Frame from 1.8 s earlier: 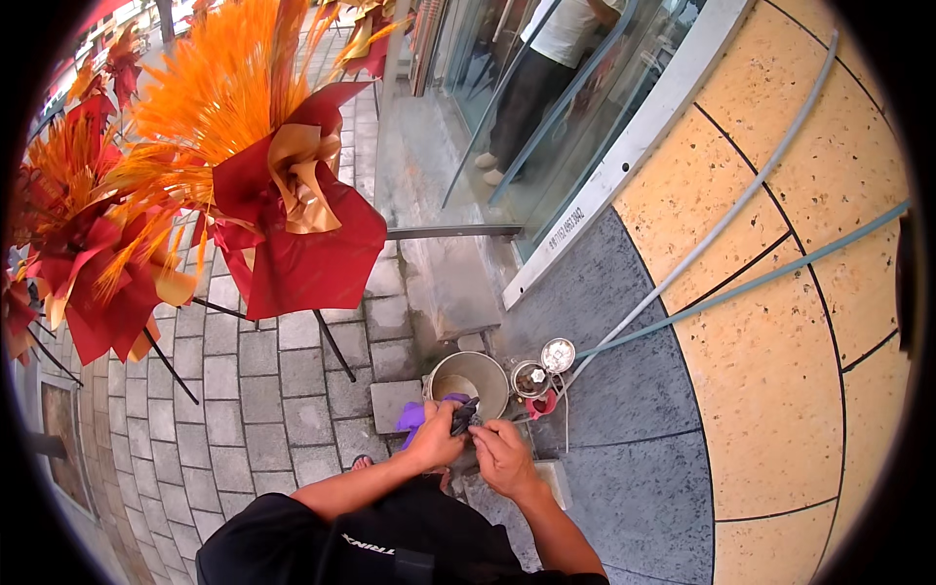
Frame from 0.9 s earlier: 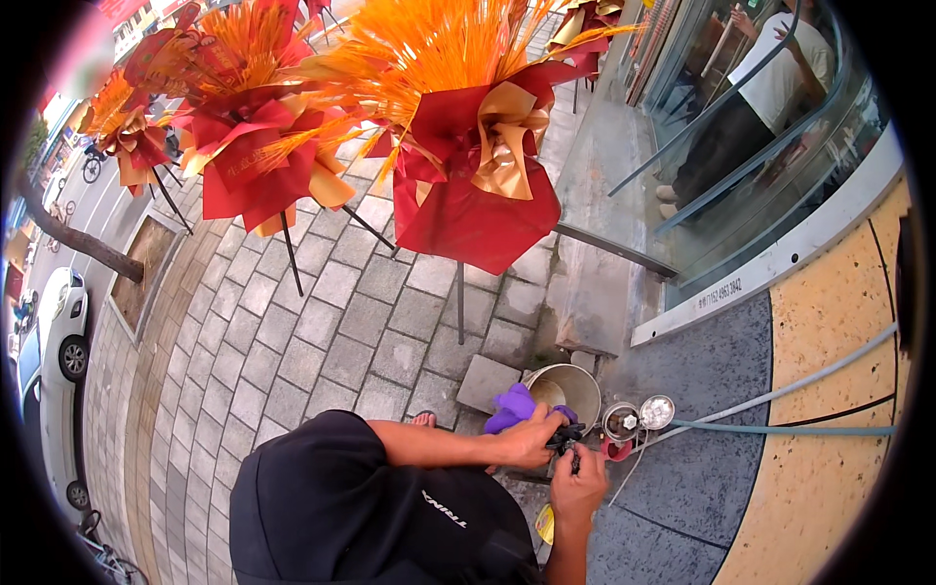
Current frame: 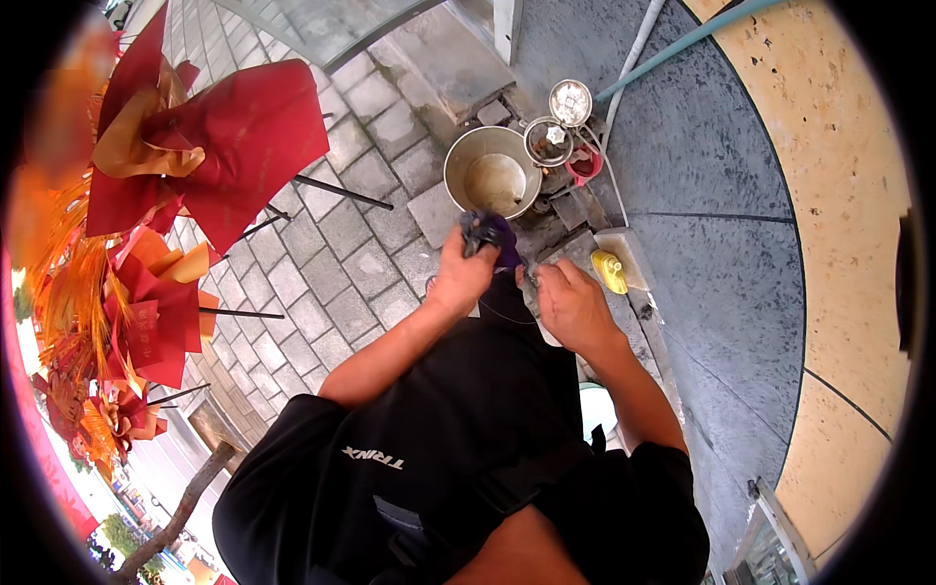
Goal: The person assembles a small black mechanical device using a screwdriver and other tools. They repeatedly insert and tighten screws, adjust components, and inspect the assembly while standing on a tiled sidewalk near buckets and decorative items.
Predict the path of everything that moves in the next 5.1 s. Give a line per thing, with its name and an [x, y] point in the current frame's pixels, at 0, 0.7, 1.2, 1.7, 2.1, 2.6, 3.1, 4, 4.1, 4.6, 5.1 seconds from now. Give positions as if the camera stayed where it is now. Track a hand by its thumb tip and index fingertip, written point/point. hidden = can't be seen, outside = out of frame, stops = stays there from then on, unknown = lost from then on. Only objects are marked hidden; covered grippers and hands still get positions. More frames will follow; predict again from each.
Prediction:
black bicycle shifter: [480, 231] [471, 206] [459, 218] [464, 204] [487, 185] [530, 176] [532, 169] [496, 155] [498, 156] [507, 167] [509, 179]
purple cloth: [503, 243] [497, 226] [490, 280] [602, 302] [589, 289] stops
steel wool scrubber: [531, 273] [562, 201] [567, 178] [571, 159] [573, 145] [575, 144] [576, 147] [556, 169] [557, 172] [553, 163] [530, 170]
left hand: [503, 248]/[488, 220] [485, 208]/[489, 197] [469, 223]/[476, 220] [478, 211]/[474, 199] [481, 168]/[494, 183] [516, 164]/[533, 173] [517, 160]/[536, 166] [503, 169]/[493, 146] [501, 171]/[493, 143] [503, 184]/[501, 148] [519, 194]/[520, 165]
right hand: [545, 285]/[541, 273] [565, 188]/[554, 189] [506, 271]/[512, 267] [551, 180]/[558, 188] [556, 140]/[563, 168] [551, 143]/[568, 158] [552, 143]/[569, 158] [567, 139]/[553, 150] [559, 138]/[549, 154] [546, 167]/[544, 155] [524, 167]/[523, 156]

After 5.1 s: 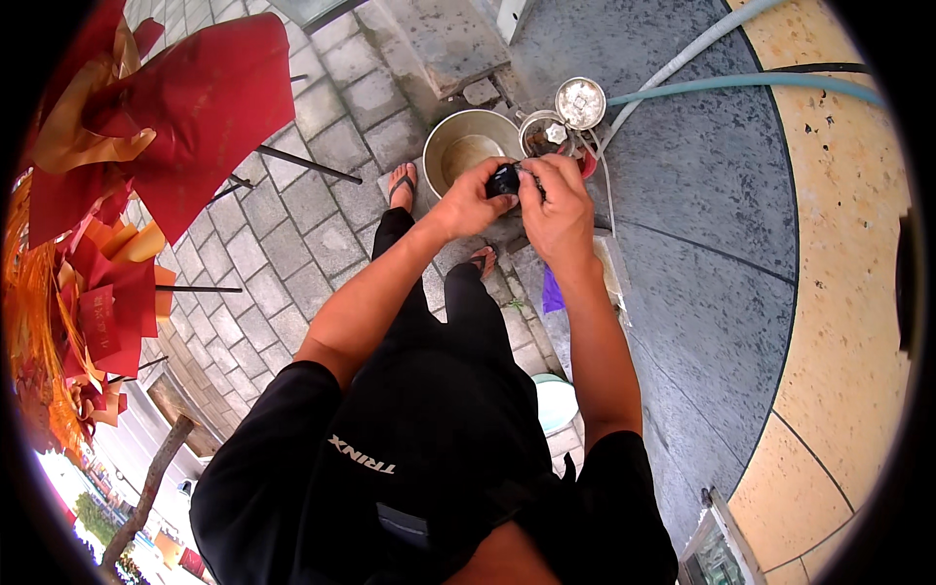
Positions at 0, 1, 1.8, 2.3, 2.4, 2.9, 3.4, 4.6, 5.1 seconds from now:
black bicycle shifter: [503, 181] [520, 174] [499, 179] [501, 151] [507, 147] [498, 171] [494, 176] [505, 182] [504, 187]
steel wool scrubber: [535, 183] [574, 180] [527, 189] [520, 185] [527, 177] [547, 191] [552, 194] [545, 203] [527, 217]
left hand: [513, 200]/[518, 167] [530, 197]/[531, 158] [489, 169]/[513, 159] [480, 142]/[515, 141] [484, 145]/[507, 138] [473, 146]/[503, 151] [471, 150]/[497, 155] [475, 153]/[507, 162] [481, 157]/[511, 165]
right hand: [529, 178]/[530, 165] [564, 177]/[562, 169] [513, 187]/[514, 182] [505, 172]/[518, 164] [511, 163]/[521, 159] [537, 185]/[543, 177] [533, 194]/[538, 184] [533, 193]/[537, 186] [529, 209]/[529, 201]

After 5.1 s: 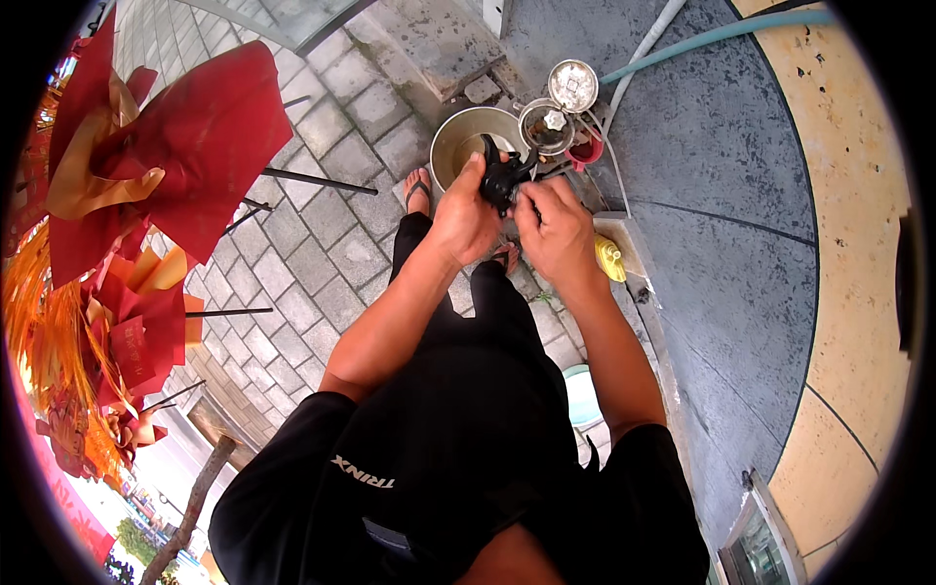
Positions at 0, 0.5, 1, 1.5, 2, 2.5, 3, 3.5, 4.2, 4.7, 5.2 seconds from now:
black bicycle shifter: [502, 180] [520, 171] [527, 183] [516, 185] [505, 184] [509, 208] [511, 195] [513, 195] [521, 184] [508, 179] [501, 178]
steel wool scrubber: [526, 208] [558, 202] [591, 197] [572, 205] [551, 206] [530, 206] [527, 218] [524, 230] [542, 199] [523, 200] [545, 203]
left hand: [475, 154]/[505, 158] [494, 164]/[518, 164] [561, 208]/[529, 166] [513, 159]/[514, 173] [491, 154]/[513, 170] [487, 165]/[508, 183] [491, 162]/[509, 178] [491, 155]/[507, 171] [498, 157]/[516, 168] [473, 147]/[495, 161] [471, 142]/[491, 156]
right hand: [527, 199]/[527, 190] [521, 200]/[522, 185] [604, 179]/[596, 165] [581, 185]/[576, 175] [513, 204]/[510, 183] [523, 212]/[525, 199] [516, 213]/[519, 200] [534, 233]/[536, 220] [532, 193]/[536, 183] [531, 206]/[538, 204] [541, 201]/[551, 191]

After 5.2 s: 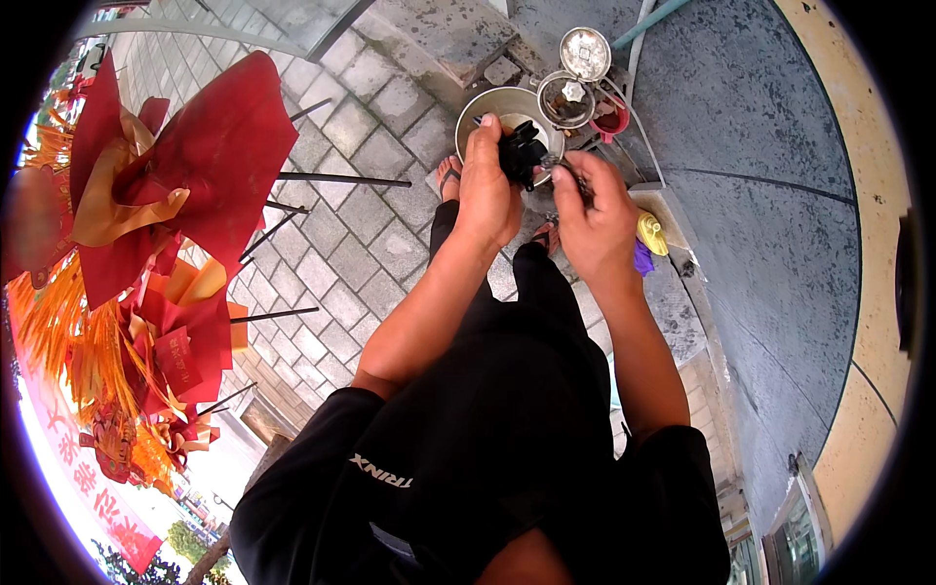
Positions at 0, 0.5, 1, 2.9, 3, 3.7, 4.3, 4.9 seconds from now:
black bicycle shifter: [521, 155] [510, 175] [505, 182] [496, 179] [499, 177] [506, 187] [536, 200] [521, 183]
steel wool scrubber: [567, 175] [625, 144] [572, 174] [587, 133] [590, 135] [534, 171] [579, 198] [572, 173]
left hand: [484, 121]/[508, 134] [478, 129]/[522, 149] [480, 145]/[517, 143] [449, 150]/[480, 131] [449, 149]/[480, 130] [480, 146]/[503, 141] [510, 158]/[535, 151] [538, 204]/[532, 167]
right hand: [562, 173]/[572, 162] [613, 131]/[617, 131] [565, 171]/[569, 168] [566, 128]/[568, 118] [566, 129]/[569, 119] [525, 166]/[527, 156] [561, 192]/[562, 183] [552, 167]/[553, 163]

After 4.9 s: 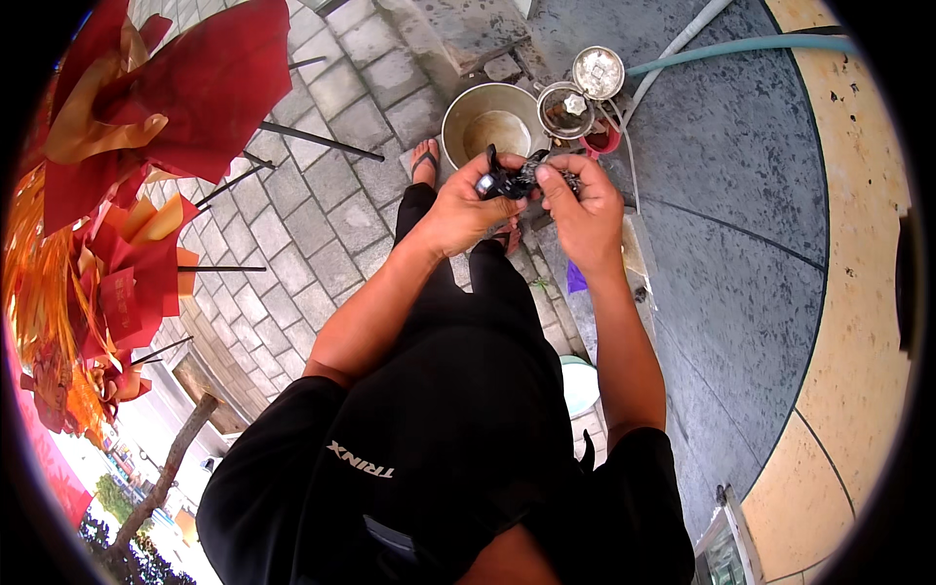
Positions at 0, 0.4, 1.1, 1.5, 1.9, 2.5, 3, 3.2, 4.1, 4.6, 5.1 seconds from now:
black bicycle shifter: [509, 180] [502, 180] [499, 175] [482, 153] [503, 142] [523, 133] [533, 137] [535, 137] [505, 120] [514, 121] [523, 120]
steel wool scrubber: [563, 181] [544, 177] [536, 147] [595, 120] [583, 119] [593, 119] [591, 118] [591, 116] [532, 146] [545, 150] [574, 160]
left hand: [522, 204]/[524, 167] [517, 202]/[517, 171] [503, 192]/[508, 162] [486, 152]/[490, 140] [486, 127]/[510, 133] [505, 122]/[526, 128] [521, 127]/[537, 129] [528, 122]/[538, 128] [507, 107]/[517, 104] [508, 100]/[523, 94] [524, 98]/[541, 92]
right hand: [546, 171]/[546, 167] [548, 157]/[557, 154] [538, 141]/[544, 143] [573, 122]/[579, 136] [582, 110]/[579, 134] [573, 120]/[591, 132] [571, 121]/[587, 124] [570, 121]/[587, 124] [519, 144]/[526, 142] [538, 142]/[546, 134] [557, 150]/[565, 148]

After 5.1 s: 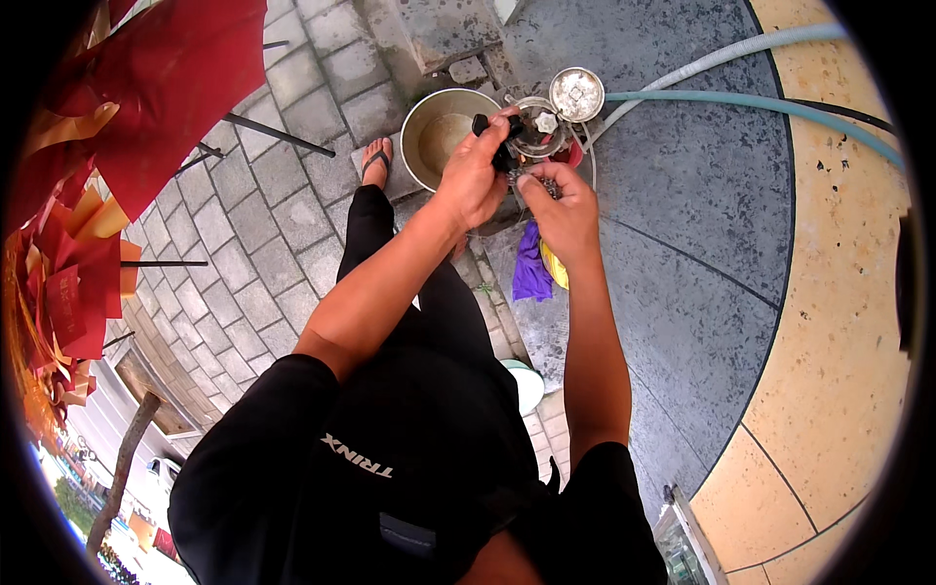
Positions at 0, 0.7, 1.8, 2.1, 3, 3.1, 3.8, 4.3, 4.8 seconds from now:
black bicycle shifter: [499, 142] [487, 154] [482, 206] [477, 186] [476, 201] [477, 203] [484, 199] [489, 185] [496, 198]
steel wool scrubber: [544, 186] [540, 174] [549, 197] [552, 204] hidden hidden hidden [540, 213] [527, 209]
left hand: [504, 119]/[521, 114] [470, 134]/[493, 122] [483, 173]/[496, 191] [471, 156]/[488, 174] [467, 174]/[486, 186] [466, 172]/[487, 183] [472, 168]/[494, 172] [473, 153]/[497, 154] [489, 172]/[503, 173]
right hand: [529, 174]/[535, 172] [525, 161]/[528, 162] [501, 214]/[495, 196] [528, 197]/[529, 187] [498, 215]/[488, 194] [513, 219]/[502, 200] [507, 220]/[497, 196] [516, 207]/[514, 198] [505, 205]/[519, 192]

